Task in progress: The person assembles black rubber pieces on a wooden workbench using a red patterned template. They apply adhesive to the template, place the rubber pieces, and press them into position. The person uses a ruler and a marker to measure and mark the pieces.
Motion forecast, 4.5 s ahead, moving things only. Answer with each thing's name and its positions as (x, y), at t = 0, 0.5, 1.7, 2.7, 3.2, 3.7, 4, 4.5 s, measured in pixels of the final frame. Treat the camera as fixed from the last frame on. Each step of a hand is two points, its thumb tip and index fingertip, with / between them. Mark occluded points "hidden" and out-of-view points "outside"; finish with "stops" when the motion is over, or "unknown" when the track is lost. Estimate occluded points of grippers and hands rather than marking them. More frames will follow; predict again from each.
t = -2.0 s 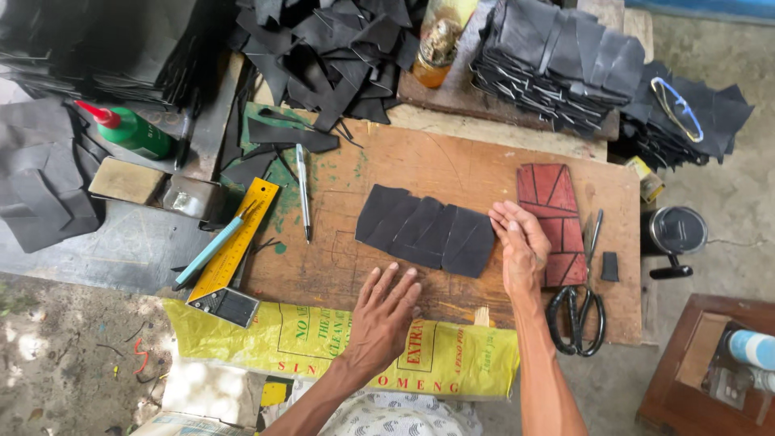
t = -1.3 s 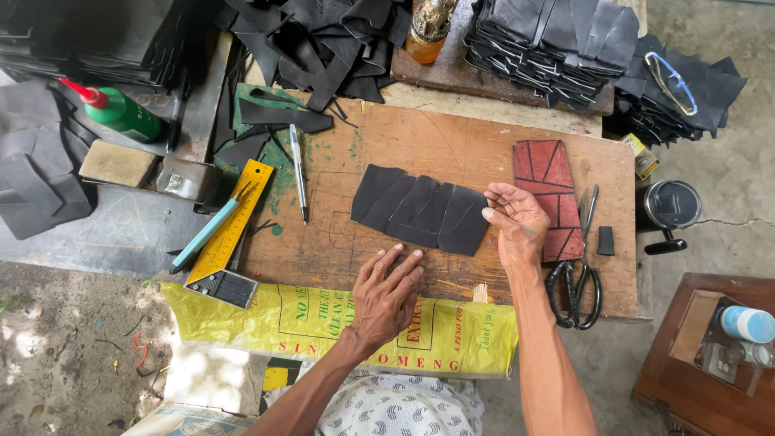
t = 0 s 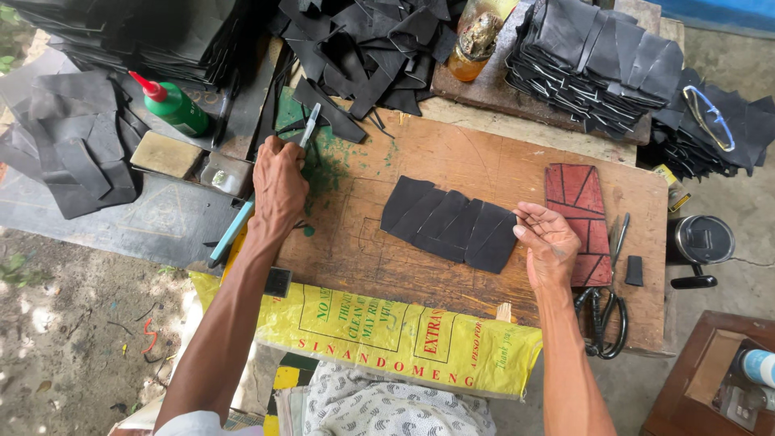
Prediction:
black rubber patchwork panel: (430, 219) (430, 219) (467, 232) (457, 230) stops
black rubber wedge with clipped corner: (499, 245) (499, 245) (389, 227) (373, 221) (373, 221) (373, 221) (373, 221) (375, 234)
black rubber triangle: (482, 229) (482, 229) (404, 240) (393, 240) stops
left hand: (295, 165)/(300, 155) (322, 184)/(329, 184) (397, 195)/(404, 194) (347, 236)/(349, 210) (349, 218)/(350, 195) (340, 218)/(346, 203) (346, 219)/(353, 204) (391, 217)/(399, 192)
right hand: (517, 230)/(530, 207) (516, 231)/(530, 207) (419, 225)/(424, 203) (496, 272)/(498, 257) (501, 260)/(510, 240) (499, 260)/(506, 244) (501, 256)/(504, 243) (420, 220)/(419, 198)

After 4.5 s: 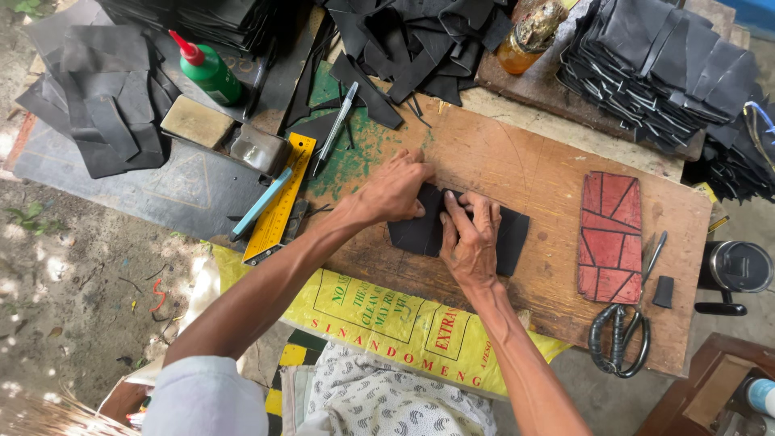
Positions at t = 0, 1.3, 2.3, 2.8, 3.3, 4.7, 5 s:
black rubber wedge with clipped corner: (403, 225) (379, 233) (402, 223) (408, 205) (408, 205) (358, 263) (386, 216)
black rubber triangle: (421, 235) (405, 245) (422, 230) stops
left hand: (416, 207)/(427, 182) (401, 212)/(403, 204) (425, 193)/(429, 181) (413, 171)/(420, 173) (365, 152)/(373, 143) (384, 247)/(392, 246) (408, 186)/(412, 176)
right hand: (447, 214)/(449, 191) (459, 216)/(453, 197) (435, 237)/(447, 208) (424, 243)/(442, 206) (428, 243)/(436, 209) (425, 252)/(432, 216) (422, 242)/(432, 214)

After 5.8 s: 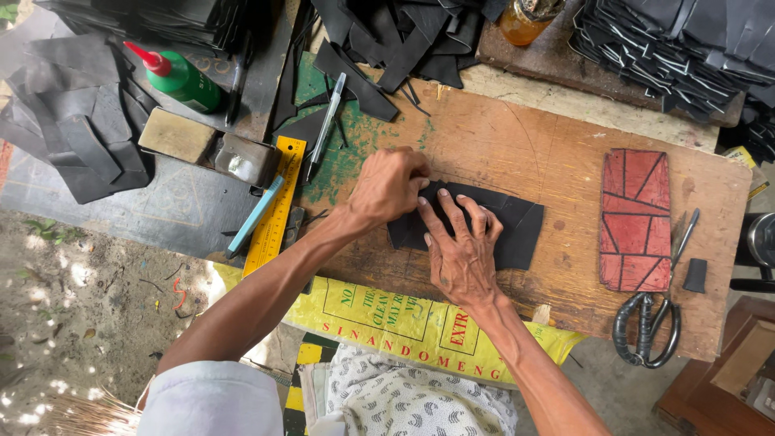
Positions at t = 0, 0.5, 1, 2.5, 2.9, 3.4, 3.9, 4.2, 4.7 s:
black rubber wedge with clipped corner: (403, 223) (410, 200) stops
left hand: (419, 180)/(423, 174) (396, 224)/(402, 205) (397, 225)/(401, 199) (399, 225)/(406, 200) (333, 212)/(335, 190) (313, 403)/(314, 408) (319, 406)/(319, 406) (353, 372)/(355, 356) (443, 317)/(450, 303)
right hand: (430, 238)/(425, 205) (424, 239)/(425, 205) (426, 241)/(434, 204) (421, 243)/(430, 200) (518, 238)/(517, 217) (537, 272)/(539, 256) (535, 273)/(537, 259) (543, 270)/(549, 249) (544, 275)/(559, 242)

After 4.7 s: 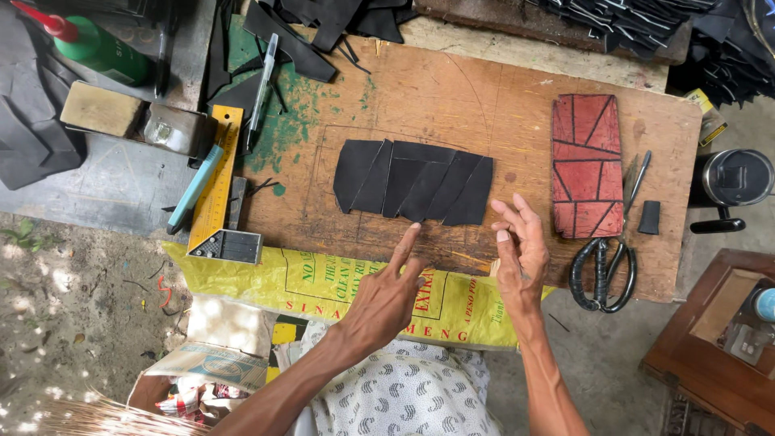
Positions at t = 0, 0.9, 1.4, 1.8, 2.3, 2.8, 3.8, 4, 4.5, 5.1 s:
red patterned template: (587, 166) (587, 166) (587, 166) (586, 162) (625, 150) (413, 199) (415, 183) stops
left hand: (406, 282)/(413, 268) (399, 289)/(416, 272) (398, 290)/(419, 266) (396, 288)/(417, 265) (416, 274)/(423, 254) (353, 195)/(353, 176) (359, 173)/(345, 177) (358, 171)/(344, 177) (358, 171)/(346, 178) (359, 169)/(340, 175)
right hand: (503, 232)/(515, 197) (498, 231)/(506, 197) (511, 228)/(521, 200) (549, 208)/(618, 154) (632, 171)/(659, 152) (526, 193)/(525, 178) (477, 208)/(484, 189) stops

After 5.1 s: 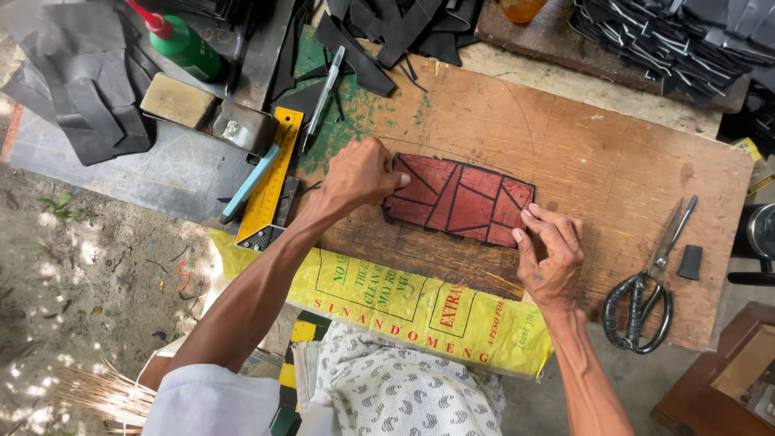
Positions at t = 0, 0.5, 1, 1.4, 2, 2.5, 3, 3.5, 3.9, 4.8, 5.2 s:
left hand: (401, 182)/(382, 186) (390, 184)/(376, 174) (392, 186)/(388, 136) (389, 187)/(386, 142) (388, 189)/(386, 145) (388, 189)/(388, 148) (387, 189)/(385, 149) (389, 189)/(385, 147) (382, 185)/(386, 145) (386, 209)/(374, 157) (392, 230)/(385, 186)
right hand: (518, 230)/(525, 215) (518, 231)/(524, 216) (520, 231)/(527, 216) (530, 230)/(526, 213) (530, 228)/(526, 212) (530, 228)/(526, 212) (540, 229)/(526, 212) (523, 229)/(524, 212) (522, 233)/(507, 202) (445, 212)/(423, 180) (434, 243)/(432, 188)

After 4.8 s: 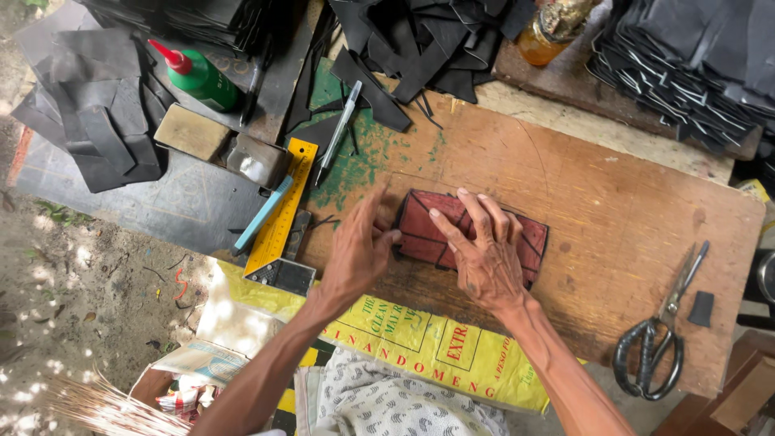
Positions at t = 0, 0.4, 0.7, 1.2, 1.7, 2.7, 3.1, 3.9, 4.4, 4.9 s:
left hand: (394, 238)/(384, 187) (401, 261)/(396, 217) (392, 263)/(398, 221) (391, 272)/(401, 228) (399, 267)/(395, 227) (382, 264)/(398, 221) (387, 255)/(396, 222) (391, 269)/(396, 217) (400, 276)/(398, 218) (385, 263)/(393, 215)
right hand: (454, 243)/(433, 212) (443, 276)/(443, 222) (442, 285)/(444, 230) (445, 287)/(446, 235) (445, 281)/(445, 242) (439, 293)/(445, 241) stops

